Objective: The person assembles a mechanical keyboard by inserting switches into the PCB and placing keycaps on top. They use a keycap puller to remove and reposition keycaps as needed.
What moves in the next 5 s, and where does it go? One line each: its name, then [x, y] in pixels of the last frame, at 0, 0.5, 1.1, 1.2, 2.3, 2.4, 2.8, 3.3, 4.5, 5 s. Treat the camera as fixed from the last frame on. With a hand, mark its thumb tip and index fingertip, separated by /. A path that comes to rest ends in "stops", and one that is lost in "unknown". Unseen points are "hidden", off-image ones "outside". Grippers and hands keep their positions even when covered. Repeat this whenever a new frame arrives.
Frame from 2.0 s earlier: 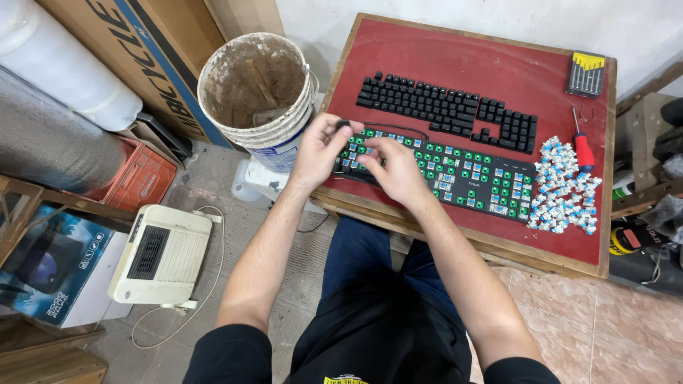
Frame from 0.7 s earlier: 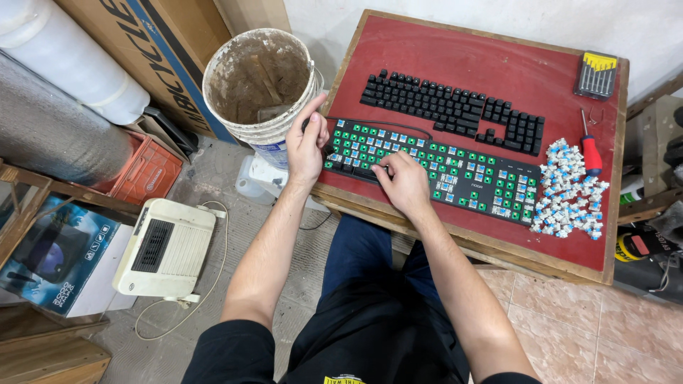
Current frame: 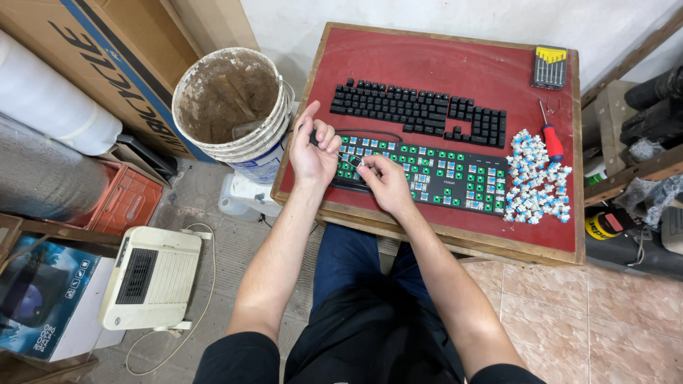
wire keycap puller with black handle: [319, 142] [349, 150] [303, 126] [301, 125] hidden hidden hidden [301, 133] [296, 134] [291, 149]
small black keycap: [355, 162] [372, 153] [331, 119] [327, 119] [331, 117] [331, 117] [331, 116] hidden [332, 116] [332, 116]
left hand: [309, 118]/[315, 101] [371, 158]/[372, 144] [330, 127]/[331, 116] [328, 126]/[328, 117] [328, 122]/[327, 110] [328, 121]/[327, 110] [328, 119]/[329, 108] [347, 116]/[343, 110] [295, 114]/[313, 121] [290, 130]/[307, 137]
right hand: [361, 167]/[361, 165] [374, 160]/[370, 156] [374, 160]/[373, 159] [373, 161]/[373, 160] [373, 164]/[373, 164] [373, 164]/[373, 164] [373, 164]/[373, 163] [376, 162]/[372, 156] [396, 173]/[395, 169] [393, 174]/[394, 174]

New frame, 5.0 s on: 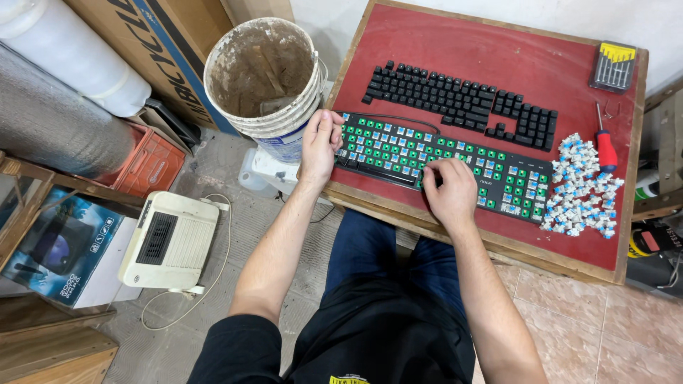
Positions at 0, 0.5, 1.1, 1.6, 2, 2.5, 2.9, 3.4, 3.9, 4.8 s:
wire keycap puller with black handle: [323, 130] [330, 130] [393, 131] [412, 135] [421, 157] [344, 112] [338, 110] [340, 107] [339, 108] [348, 111]
small black keycap: hidden hidden [424, 162] [447, 164] [444, 158] [390, 109] [376, 106] stops
left hand: [324, 111]/[341, 120] [337, 114]/[354, 122] [378, 98]/[399, 111] [399, 101]/[420, 115] [449, 168]/[454, 150] [387, 118]/[391, 106] [373, 115]/[375, 103] [374, 110]/[377, 109] [372, 110]/[374, 107] [358, 95]/[371, 101]
right hand: [426, 168]/[428, 167] [425, 167]/[426, 168] [413, 176]/[429, 156] [438, 166]/[444, 154] [439, 168]/[447, 157] [439, 168]/[447, 158] [437, 169]/[443, 160] stops

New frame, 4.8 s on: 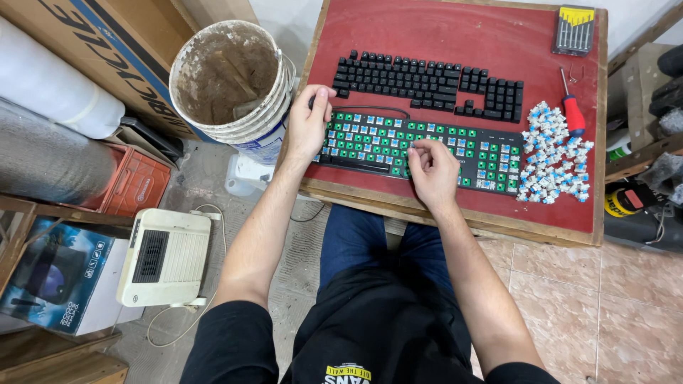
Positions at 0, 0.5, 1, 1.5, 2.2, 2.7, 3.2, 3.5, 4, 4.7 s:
wire keycap puller with black handle: [313, 106] [309, 127] [317, 131] [294, 113] [375, 126] [319, 121] [316, 127] stops
small black keycap: [324, 159] [326, 152] [328, 145] [329, 137] [407, 155] [415, 147] [373, 97] [365, 98] [360, 97] [356, 96]
left hand: [320, 88]/[334, 92] [316, 111]/[330, 114] [326, 116]/[340, 119] [281, 85]/[299, 85] [368, 90]/[382, 95] [343, 106]/[342, 99] [346, 114]/[342, 108] [347, 115]/[344, 110] stops
right hand: [412, 149]/[414, 145] [410, 150]/[413, 146] [410, 148]/[412, 145] [407, 150]/[410, 144] [397, 159]/[401, 144] [412, 152]/[414, 139] [372, 102]/[370, 90] [365, 105]/[366, 93] [371, 107]/[364, 100] [371, 109]/[366, 110]

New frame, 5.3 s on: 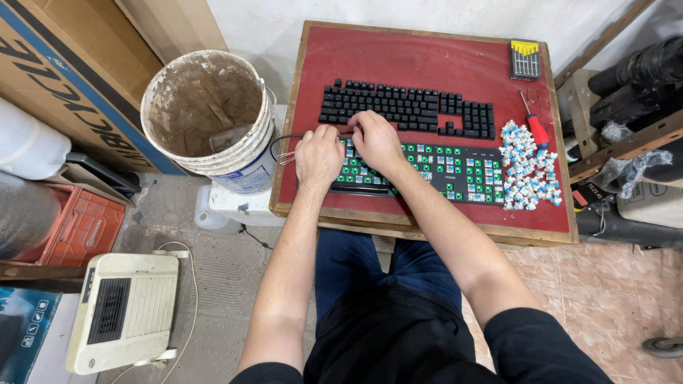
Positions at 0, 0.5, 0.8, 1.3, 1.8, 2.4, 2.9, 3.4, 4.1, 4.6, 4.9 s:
wire keycap puller with black handle: [304, 153] [305, 151] [305, 152] [307, 152] [307, 153] [314, 163] [309, 174] [316, 171] [310, 157] stops
black spacebar keycap: [360, 188] [356, 185] [356, 186] [366, 180] [359, 188] [367, 186] [367, 185] [377, 168] [381, 123] [372, 126] [373, 127]
left hand: [336, 141]/[335, 139] [337, 139]/[335, 137] [338, 139]/[336, 137] [339, 139]/[337, 137] [339, 138]/[337, 137] [364, 167]/[360, 158] [353, 190]/[344, 184] [360, 179]/[361, 166] [348, 139]/[339, 138] stops
right hand: [356, 130]/[353, 125] [355, 193]/[357, 178] [354, 192]/[358, 180] [359, 185]/[364, 174] [351, 197]/[357, 184] [372, 196]/[376, 179] [372, 192]/[381, 180] [391, 172]/[393, 160] [394, 130]/[395, 119] [390, 120]/[392, 112] [400, 124]/[397, 120]

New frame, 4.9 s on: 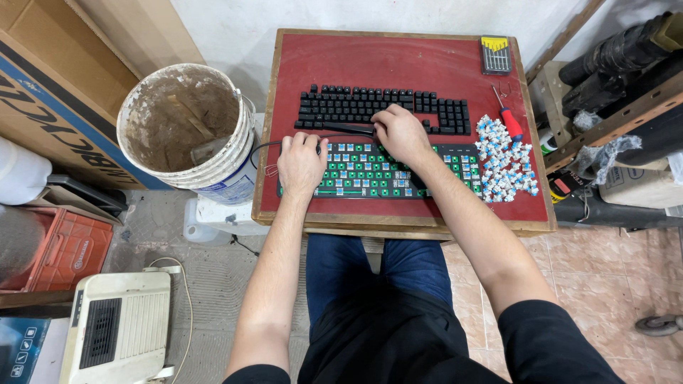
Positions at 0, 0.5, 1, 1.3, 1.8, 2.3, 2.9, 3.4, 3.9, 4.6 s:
wire keycap puller with black handle: [290, 163] [277, 151] [276, 151] [275, 152] [275, 151] [275, 151] [275, 152] [276, 150] [353, 141] [478, 125]
left hand: [325, 142]/[317, 142] [306, 135]/[299, 133] [306, 136]/[305, 136] [308, 136]/[310, 136] [309, 136]/[311, 135] [305, 139]/[306, 136] [303, 138]/[304, 136] [302, 139]/[301, 136] [356, 131]/[353, 110] [436, 166]/[440, 152]
right hand: [377, 124]/[374, 121] [365, 142]/[367, 139] [365, 142]/[368, 136] [366, 142]/[368, 135] [365, 143]/[369, 135] [365, 143]/[369, 136] [366, 142]/[369, 135] [366, 141]/[369, 136] [360, 144]/[355, 145] [477, 137]/[481, 127]

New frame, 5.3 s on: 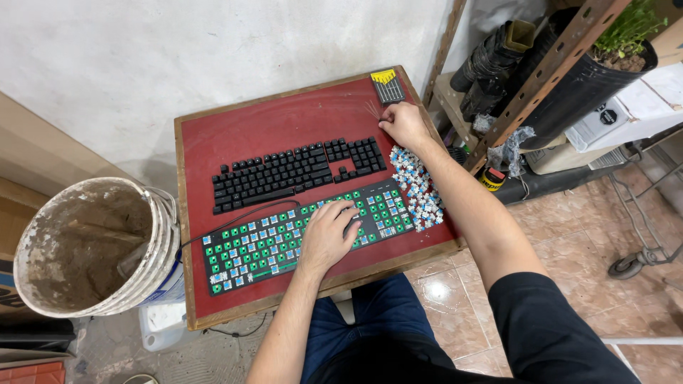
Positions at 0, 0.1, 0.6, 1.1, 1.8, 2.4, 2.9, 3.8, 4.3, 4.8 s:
wire keycap puller with black handle: [383, 118] [382, 121] [374, 132] stops
small metal switch puller: [408, 120] [409, 120] [411, 118] [386, 160] [391, 192] [408, 178] [411, 184] [376, 199] [428, 176] [397, 201]
blue and white key switch: hidden hidden [387, 195] [387, 195] [389, 195] [406, 179] [409, 183] hidden hidden hidden
blue and white key switch: hidden hidden [371, 200] [371, 200] [371, 200] [371, 200] [371, 200] [373, 197] [426, 175] hidden
right hand: [381, 124]/[383, 116] [386, 114]/[388, 111] [409, 122]/[407, 119] [386, 155]/[397, 152] [397, 197]/[391, 188] [408, 180]/[407, 174] [414, 190]/[412, 178] [380, 203]/[383, 193] [425, 182]/[426, 171] [401, 205]/[397, 193]

